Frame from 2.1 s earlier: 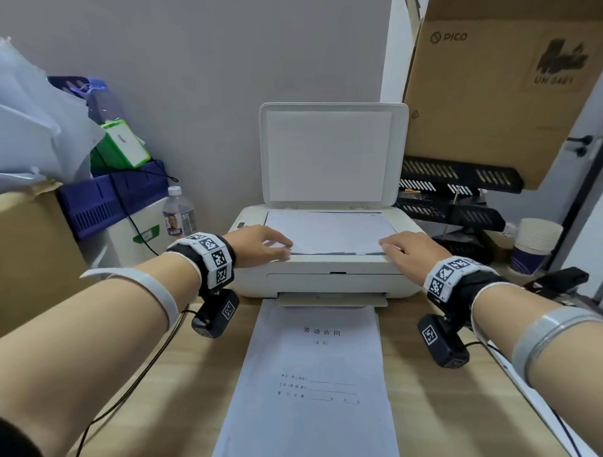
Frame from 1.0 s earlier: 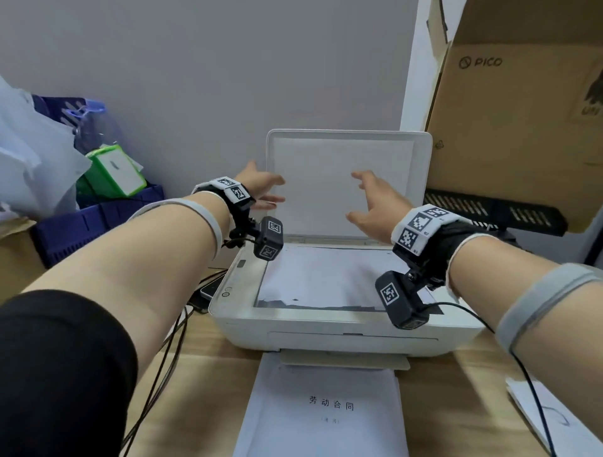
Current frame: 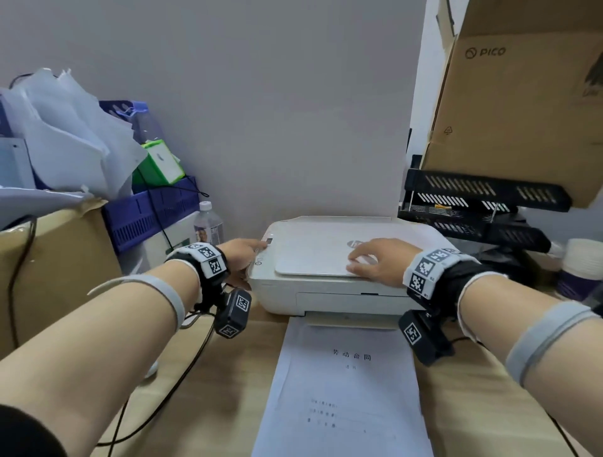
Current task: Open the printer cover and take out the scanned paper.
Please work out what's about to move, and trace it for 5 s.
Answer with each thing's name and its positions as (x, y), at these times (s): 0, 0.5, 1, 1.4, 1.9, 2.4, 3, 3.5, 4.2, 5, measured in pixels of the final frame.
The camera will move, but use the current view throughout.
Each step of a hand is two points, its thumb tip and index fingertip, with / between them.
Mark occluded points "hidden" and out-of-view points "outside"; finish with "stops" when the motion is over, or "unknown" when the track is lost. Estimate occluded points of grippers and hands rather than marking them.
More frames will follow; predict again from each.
white printer cover: (363, 248) (370, 250) (370, 250) (370, 250) (370, 250) (370, 250) (370, 250) (370, 250) (370, 250) (370, 207)
left hand: (255, 261)/(271, 246) (255, 252)/(270, 251) (250, 258)/(268, 251) (249, 260)/(267, 250) (251, 256)/(264, 245) (253, 253)/(265, 246) (253, 255)/(265, 246) (252, 255)/(264, 246) (253, 252)/(265, 246) (288, 214)/(289, 215)
right hand: (347, 267)/(350, 258) (352, 265)/(348, 257) (354, 266)/(348, 256) (354, 266)/(349, 256) (354, 266)/(349, 255) (354, 266)/(349, 255) (354, 266)/(349, 255) (354, 266)/(349, 255) (349, 273)/(349, 257) (352, 196)/(371, 198)

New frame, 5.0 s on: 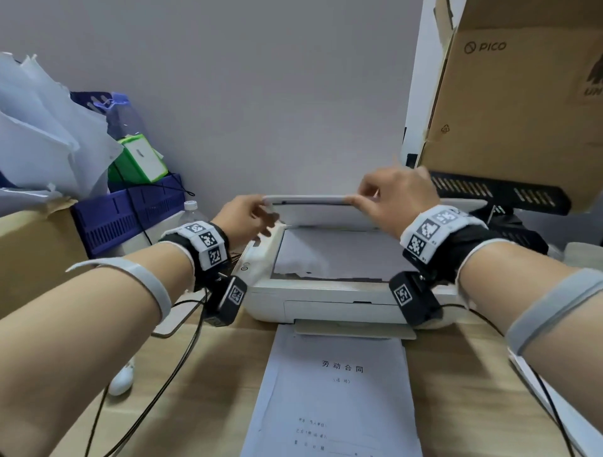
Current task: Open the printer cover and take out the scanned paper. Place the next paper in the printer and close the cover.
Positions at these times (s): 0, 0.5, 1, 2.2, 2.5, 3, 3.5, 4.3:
white printer cover: (363, 209) (357, 170) (352, 171) (362, 171) stops
sheet with dense handwritten notes: (347, 254) (347, 254) (345, 253) outside outside outside stops
contract title page: (337, 400) (337, 400) (337, 400) (337, 400) (337, 400) (337, 400) (337, 400) (337, 421)
left hand: (276, 216)/(277, 216) (290, 166)/(276, 160) (299, 173)/(287, 159) (541, 299)/(541, 277) (575, 354)/(560, 321) (522, 354)/(527, 350) (324, 345)/(325, 340) (297, 369)/(297, 350)
right hand: (344, 198)/(364, 199) (357, 234)/(364, 228) (367, 270)/(387, 276) outside outside (581, 393)/(580, 375) (389, 420)/(410, 399) (405, 403)/(414, 415)

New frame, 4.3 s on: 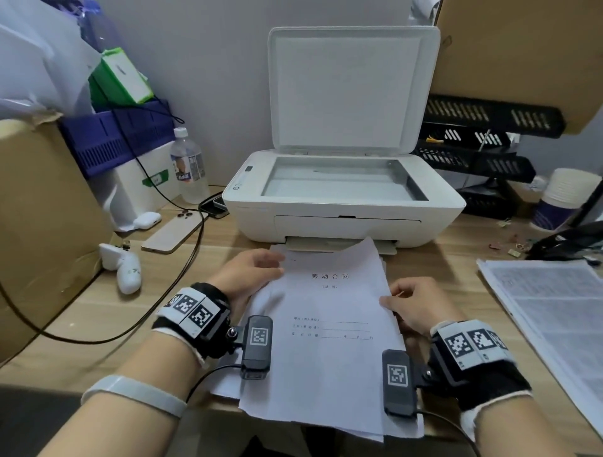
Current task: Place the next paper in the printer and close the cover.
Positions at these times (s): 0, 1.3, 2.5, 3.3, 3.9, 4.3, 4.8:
white printer cover: (351, 91) (351, 91) (351, 91) (348, 88) (350, 110) (341, 170) (352, 173)
contract title page: (325, 330) (326, 140) (340, 177) (334, 171) (334, 171) hidden hidden
left hand: (286, 273)/(286, 259) (261, 72)/(269, 73) (298, 191)/(303, 185) (287, 92)/(263, 65) (274, 118)/(273, 114) (244, 177)/(258, 162) (231, 182)/(247, 176)
right hand: (379, 300)/(386, 308) (403, 72)/(391, 77) (381, 190)/(378, 202) (348, 94)/(352, 94) (333, 88)/(335, 85) (324, 181)/(326, 174) (319, 196)/(319, 178)

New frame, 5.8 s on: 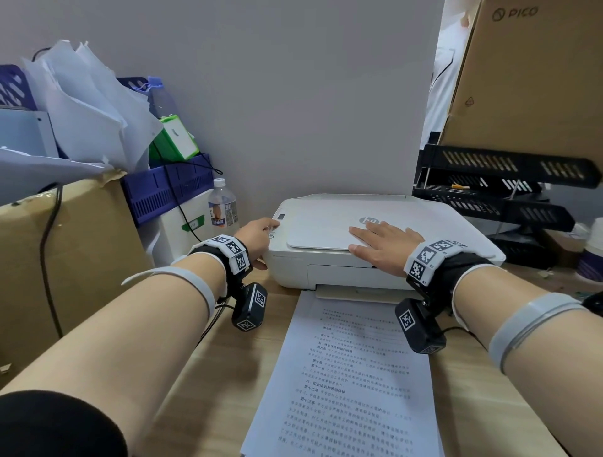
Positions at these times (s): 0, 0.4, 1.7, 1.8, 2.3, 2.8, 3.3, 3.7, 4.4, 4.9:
white printer cover: (383, 224) (383, 224) (383, 224) (383, 224) (383, 224) (383, 224) (383, 224) (379, 217) (378, 147) (374, 146)
left hand: (264, 233)/(279, 225) (266, 232)/(277, 224) (266, 229)/(280, 224) (266, 230)/(281, 225) (267, 228)/(279, 223) (265, 229)/(279, 223) (266, 229)/(279, 224) (283, 228)/(295, 209) (302, 159)/(308, 150) (314, 165)/(314, 157)
right hand: (352, 246)/(350, 228) (350, 246)/(350, 228) (351, 246)/(350, 229) (351, 246)/(350, 228) (351, 246)/(350, 228) (351, 246)/(351, 229) (355, 247)/(353, 229) (356, 235)/(371, 231) (394, 181)/(406, 172) (382, 227)/(388, 214)

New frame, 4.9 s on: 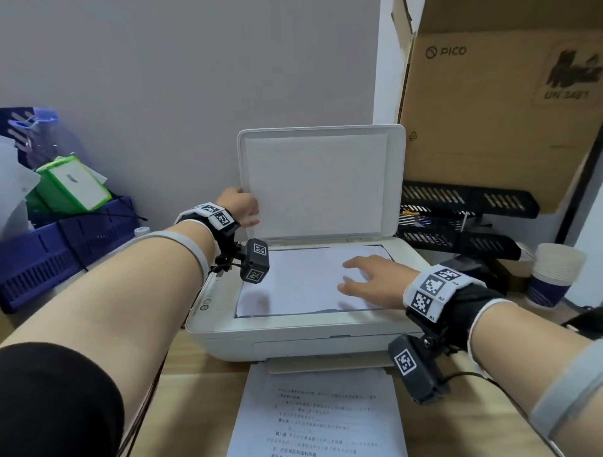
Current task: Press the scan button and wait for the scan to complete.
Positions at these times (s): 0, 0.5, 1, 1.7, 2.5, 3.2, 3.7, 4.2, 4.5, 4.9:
contract title page: (316, 280) (305, 305) (488, 294) outside outside stops
printed contract text page: (320, 419) (320, 419) (320, 419) (320, 419) (320, 419) outside (313, 263) (325, 241) (323, 273) (324, 276)
left hand: (256, 209)/(256, 199) (261, 252)/(270, 254) (390, 208)/(389, 232) (546, 359)/(554, 350) (370, 400)/(375, 395) (336, 407)/(351, 373) (253, 203)/(255, 202) (257, 252)/(262, 246) (244, 297)/(271, 289) (236, 298)/(263, 297)
right hand: (337, 284)/(343, 263) (356, 333)/(348, 299) (572, 272)/(576, 295) outside outside (358, 447)/outside (403, 244)/(405, 256) (401, 256)/(383, 247) (395, 286)/(382, 282) (396, 294)/(385, 296)

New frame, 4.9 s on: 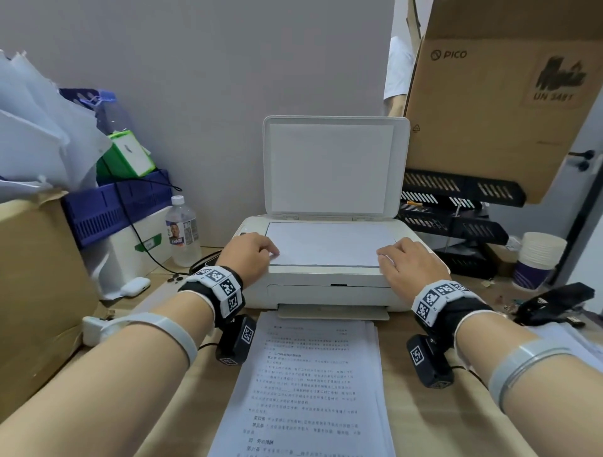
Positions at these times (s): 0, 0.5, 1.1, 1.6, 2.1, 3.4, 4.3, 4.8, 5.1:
white printer cover: (334, 168) (334, 168) (337, 166) (339, 203) (336, 241) stops
left hand: (257, 249)/(278, 252) (267, 202)/(274, 192) (276, 170)/(264, 158) (247, 210)/(252, 204) (222, 252)/(242, 241) (223, 244)/(239, 244) (223, 248)/(234, 239) stops
right hand: (388, 255)/(380, 259) (368, 222)/(362, 215) (337, 168)/(336, 138) (320, 198)/(320, 199) (313, 250)/(320, 247) (324, 252)/(322, 245) stops

